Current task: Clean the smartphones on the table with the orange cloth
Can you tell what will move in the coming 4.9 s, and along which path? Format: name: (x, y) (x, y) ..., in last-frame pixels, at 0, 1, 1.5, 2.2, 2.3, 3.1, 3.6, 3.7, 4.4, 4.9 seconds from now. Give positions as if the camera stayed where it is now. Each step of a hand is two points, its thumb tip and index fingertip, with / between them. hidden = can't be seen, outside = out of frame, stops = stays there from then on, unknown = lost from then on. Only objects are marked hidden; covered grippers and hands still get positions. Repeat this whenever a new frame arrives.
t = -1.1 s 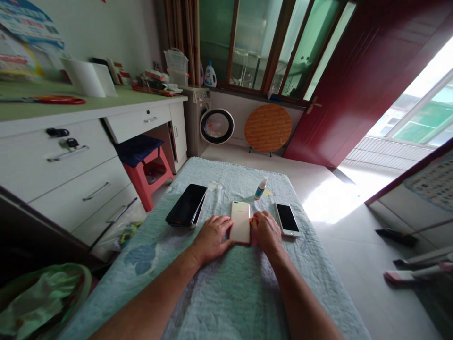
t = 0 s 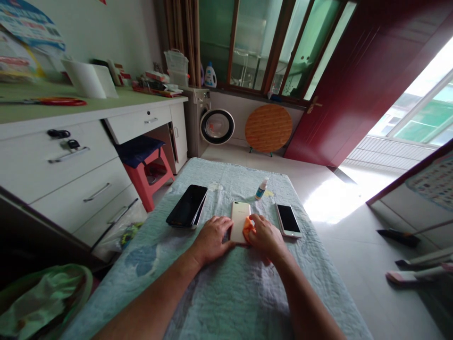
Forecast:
gold and white smartphone: (241, 223) (241, 223) (241, 223) (240, 221) (240, 221) (234, 212) (238, 210) (241, 209) (282, 207) (289, 215)
orange cloth: (248, 228) (258, 235) (259, 235) (264, 225) stops
left hand: (237, 243)/(236, 225) (238, 244)/(236, 227) (236, 243)/(236, 226) (239, 242)/(237, 230) (239, 242)/(237, 232) (233, 236)/(237, 224) (238, 234)/(242, 224) (239, 234)/(243, 223) (238, 236)/(246, 222) (234, 234)/(243, 222)
right hand: (253, 231)/(249, 223) (260, 216)/(257, 219) (264, 221)/(262, 221) (251, 229)/(248, 228) (251, 228)/(249, 224) (236, 218)/(236, 215) (236, 219)/(237, 218) (238, 220)/(242, 213) (278, 217)/(287, 203) (284, 221)/(293, 211)

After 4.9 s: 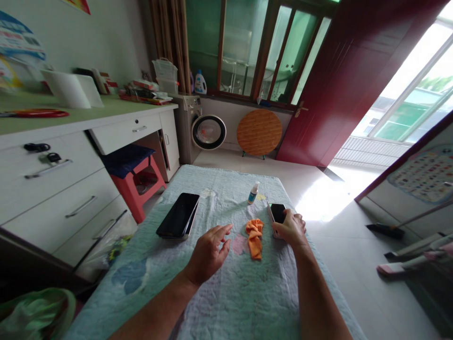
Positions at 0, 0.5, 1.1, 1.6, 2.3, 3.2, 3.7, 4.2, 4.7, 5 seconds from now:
orange cloth: (255, 238) (255, 238) (253, 239) (253, 241) (248, 228) (234, 218) (234, 219) (217, 215) (222, 209) (229, 209)
black smartphone: (178, 214) (178, 214) (183, 209) (184, 209) (224, 228) (228, 240) (229, 240) (230, 241) stops
left hand: (227, 240)/(235, 227) (224, 236)/(232, 223) (191, 217)/(178, 202) (189, 216)/(175, 201) (226, 240)/(219, 220) (227, 269)/(226, 226) (229, 269)/(226, 231) stops
right hand: (276, 224)/(285, 213) (276, 226)/(285, 212) (250, 233)/(251, 219) (251, 241)/(248, 232) (248, 224)/(248, 223) (239, 225)/(232, 221) (243, 224)/(235, 226) (232, 221)/(223, 220) (231, 222)/(223, 221) (241, 220)/(233, 222)

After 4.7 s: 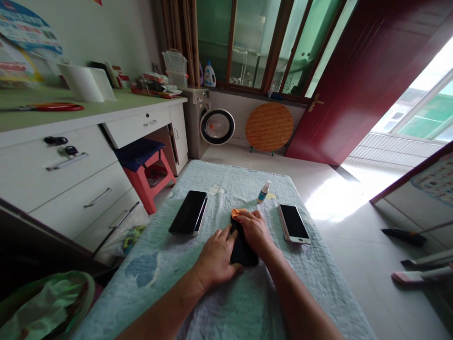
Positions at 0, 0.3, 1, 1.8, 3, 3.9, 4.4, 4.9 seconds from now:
orange cloth: (237, 214) (245, 215) (253, 258) (247, 220) (245, 218) (245, 215) (244, 213) (236, 212)
right hand: (240, 221)/(232, 219) (251, 220)/(242, 221) (255, 260)/(246, 262) (252, 220)/(245, 219) (249, 222)/(243, 223) (250, 223)/(241, 222) (244, 221)/(239, 220) (230, 226)/(226, 222)

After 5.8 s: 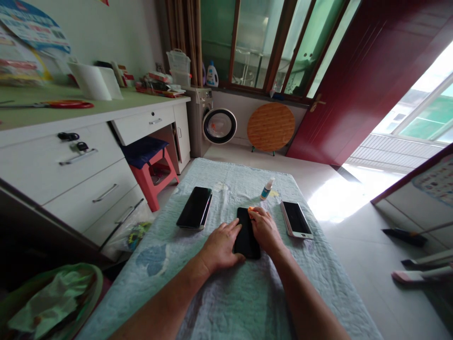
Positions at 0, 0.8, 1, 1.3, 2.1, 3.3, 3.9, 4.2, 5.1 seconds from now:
orange cloth: (251, 211) (250, 212) (249, 211) (246, 216) (246, 224) (242, 221) (242, 228) (244, 232) (246, 221)
left hand: (243, 260)/(242, 227) (243, 260)/(243, 228) (243, 260)/(244, 227) (244, 260)/(246, 226) (244, 260)/(244, 224) (241, 259)/(241, 217) (244, 261)/(244, 222) stops
right hand: (254, 219)/(246, 214) (251, 217)/(246, 217) (251, 217)/(244, 217) (252, 228)/(241, 221) (250, 227)/(242, 222) (244, 221)/(237, 224) (246, 229)/(239, 228) (247, 234)/(238, 235) (251, 223)/(246, 222)

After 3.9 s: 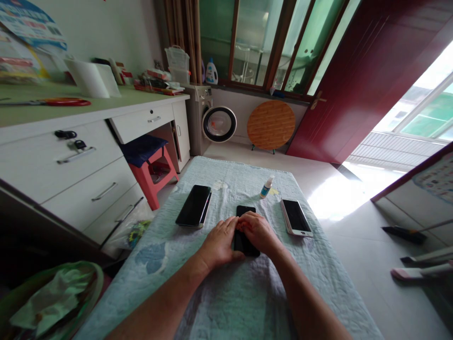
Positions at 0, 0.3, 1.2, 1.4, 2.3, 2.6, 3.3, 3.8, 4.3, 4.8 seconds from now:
orange cloth: (241, 226) (244, 230) (246, 219) (247, 217) (241, 237) (242, 239) (244, 240) (242, 240) (243, 239) (248, 241)
right hand: (246, 227)/(238, 227) (246, 232)/(238, 233) (250, 221)/(246, 220) (252, 219)/(246, 218) (245, 237)/(238, 241) (248, 240)/(238, 242) (248, 242)/(241, 242) (246, 242)/(240, 243) (248, 243)/(240, 244) (254, 243)/(244, 243)

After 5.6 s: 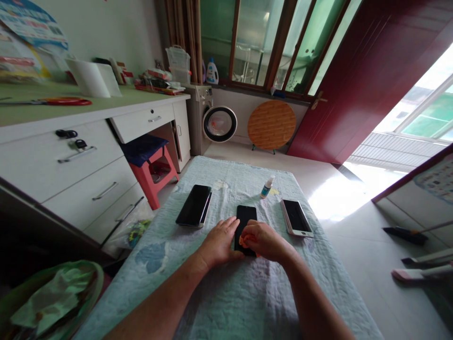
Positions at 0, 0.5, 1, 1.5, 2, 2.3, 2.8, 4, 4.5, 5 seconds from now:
orange cloth: (247, 242) (239, 246) (249, 248) (256, 248) (258, 249) (259, 248) (259, 247) (254, 234) stops
right hand: (251, 243)/(243, 246) (240, 246)/(236, 253) (254, 250)/(245, 255) (262, 250)/(253, 251) (264, 250)/(255, 249) (263, 250)/(256, 249) (261, 247)/(257, 247) (252, 232)/(250, 233) stops

